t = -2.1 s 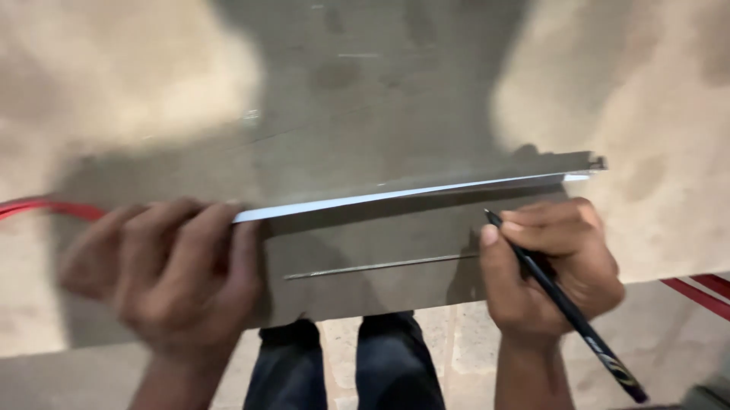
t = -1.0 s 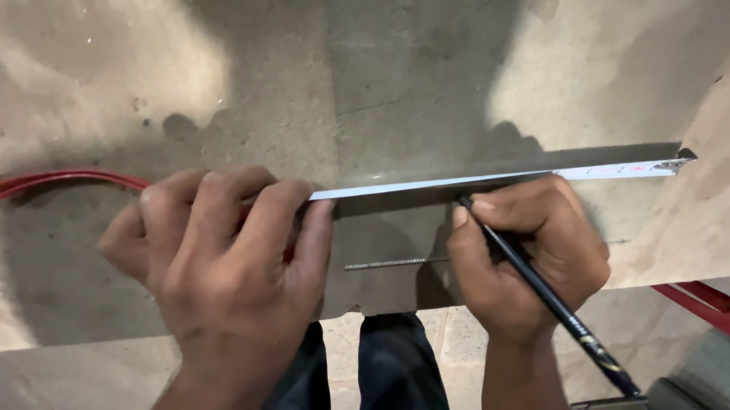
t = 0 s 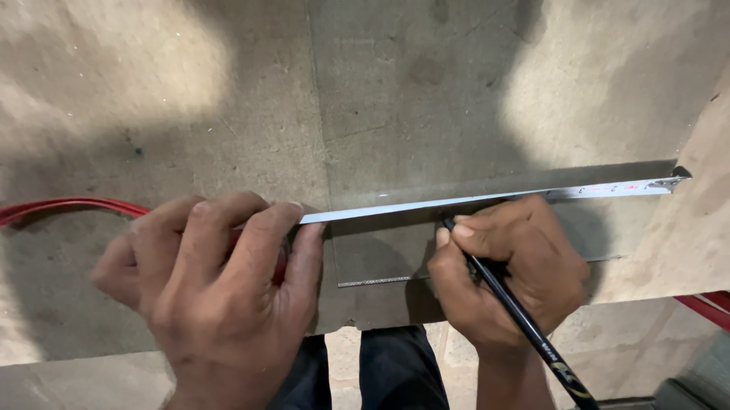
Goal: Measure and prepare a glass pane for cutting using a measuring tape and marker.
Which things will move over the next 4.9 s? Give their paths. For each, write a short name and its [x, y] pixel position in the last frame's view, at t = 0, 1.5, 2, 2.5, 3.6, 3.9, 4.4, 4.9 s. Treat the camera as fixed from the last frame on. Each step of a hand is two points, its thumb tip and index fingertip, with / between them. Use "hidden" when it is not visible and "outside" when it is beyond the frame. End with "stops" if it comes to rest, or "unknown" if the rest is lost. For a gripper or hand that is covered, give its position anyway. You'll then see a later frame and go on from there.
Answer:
red tape measure: [258, 245] [255, 238] [123, 369] [44, 406] hidden hidden outside outside
black marker pen: [521, 317] [547, 377] [401, 250] outside outside outside outside outside
clear glass pane: [496, 139] [496, 139] [496, 139] [506, 118] [400, 98] stops
left hand: [314, 223]/[286, 216] [315, 224]/[291, 219] [165, 314]/[165, 319] [92, 392]/[120, 366] unknown
right hand: [450, 224]/[469, 238] [484, 302]/[505, 307] [470, 185]/[472, 97] outside unknown

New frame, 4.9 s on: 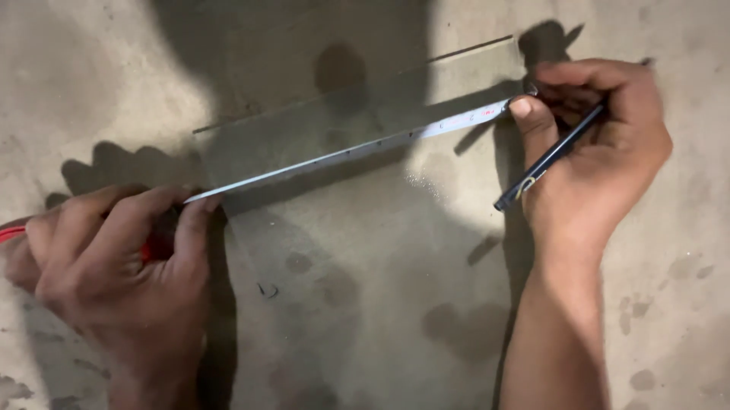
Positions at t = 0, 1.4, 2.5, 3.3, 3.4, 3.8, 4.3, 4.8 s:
red tape measure: [154, 233] [159, 241] [154, 244] [159, 226] [159, 220] [111, 222] [111, 215] [128, 212]
black marker pen: [559, 150] [529, 178] [523, 167] [541, 164] [518, 200] [417, 210] stops
left hand: [196, 229]/[175, 209] [198, 212]/[175, 206] [193, 217]/[168, 211] [199, 196]/[171, 189] [205, 190]/[171, 184] [172, 190]/[129, 188] [169, 178]/[134, 174] [183, 186]/[154, 177]
right hand: [530, 93]/[564, 87] [442, 140]/[461, 139] [433, 133]/[453, 131] [434, 138]/[452, 145] [411, 158]/[428, 161] [325, 171]/[337, 166] [324, 157]/[341, 156] [325, 155]/[346, 156]

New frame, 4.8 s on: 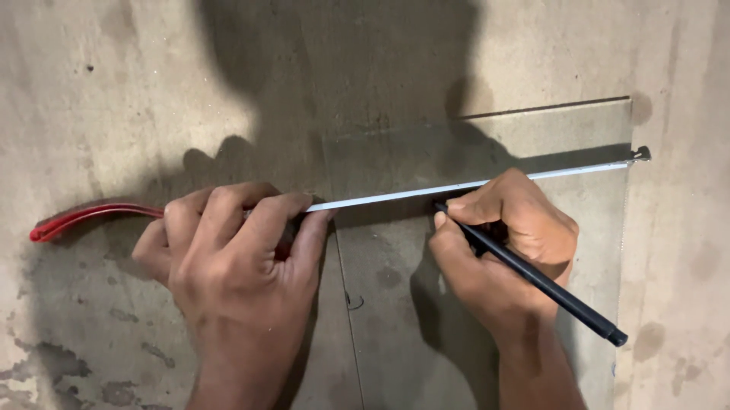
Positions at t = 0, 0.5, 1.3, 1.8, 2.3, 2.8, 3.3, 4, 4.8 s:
black marker pen: [529, 273] [529, 270] [534, 271] [529, 265] [520, 281] [463, 297] [568, 275] [532, 264] [532, 269]
right hand: [443, 208]/[467, 215] [439, 208]/[466, 217] [441, 205]/[469, 213] [436, 205]/[461, 213] [439, 210]/[452, 209] [413, 224]/[418, 211] [534, 212]/[492, 197] [447, 208]/[474, 217] [445, 207]/[473, 218]

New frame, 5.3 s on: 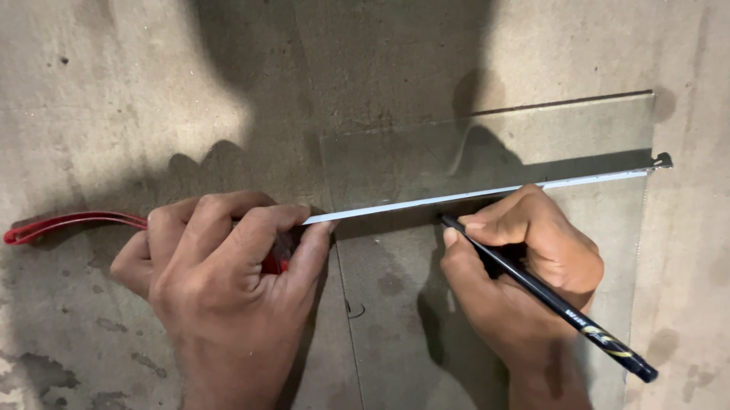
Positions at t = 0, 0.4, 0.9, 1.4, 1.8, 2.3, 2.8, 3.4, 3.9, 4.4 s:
red tape measure: [271, 248] [271, 250] [267, 250] [260, 252] [222, 306] outside outside outside outside outside
black marker pen: [549, 297] [549, 296] [548, 291] [568, 287] [656, 290] hidden hidden outside hidden hidden
clear glass pane: [490, 264] [490, 264] [490, 264] [490, 264] [490, 264] [490, 264] [490, 264] [552, 231] [567, 213] [590, 184]
left hand: [323, 224]/[298, 218] [323, 224]/[297, 217] [322, 223]/[294, 217] [315, 222]/[287, 217] [299, 245]/[257, 251] outside outside outside outside outside
right hand: [453, 226]/[486, 240] [452, 223]/[487, 236] [447, 215]/[483, 228] [453, 222]/[483, 235] [509, 259]/[540, 281] unknown

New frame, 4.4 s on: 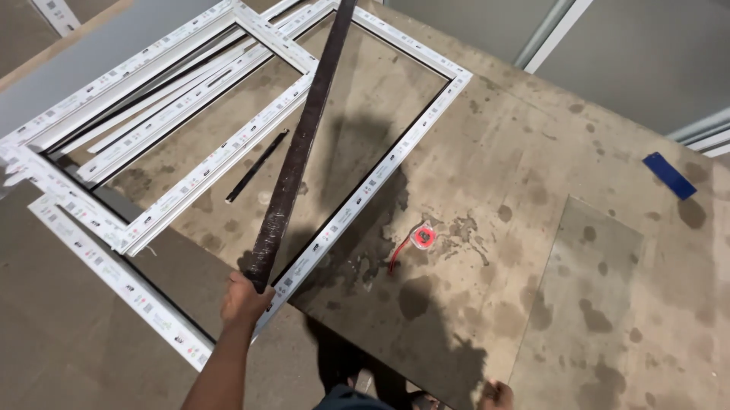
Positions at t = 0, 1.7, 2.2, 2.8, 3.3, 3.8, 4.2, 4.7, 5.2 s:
clear glass pane: [576, 307] [544, 292] stops
long dark straightedge: [291, 182] [480, 360] [552, 319] [574, 322] [568, 318] stops
small black marker cap: outside outside outside outside outside outside [555, 409] [535, 400] hidden
left hand: [272, 289]/[240, 278] outside/[462, 408] [534, 363]/[522, 358] [542, 360]/[517, 342] [487, 406]/[470, 391] outside outside [531, 409]/[542, 406] outside

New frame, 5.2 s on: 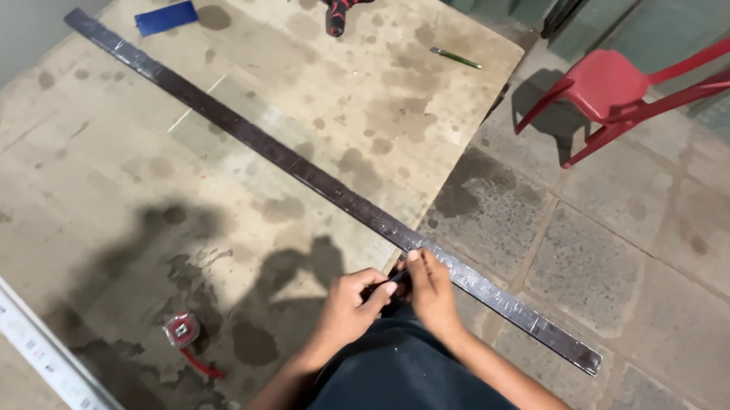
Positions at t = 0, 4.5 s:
green glass cutter: [456, 57] [559, 98]
left hand: [394, 286]/[393, 286] [324, 215]/[295, 188]
right hand: [413, 252]/[402, 268] [596, 98]/[583, 104]

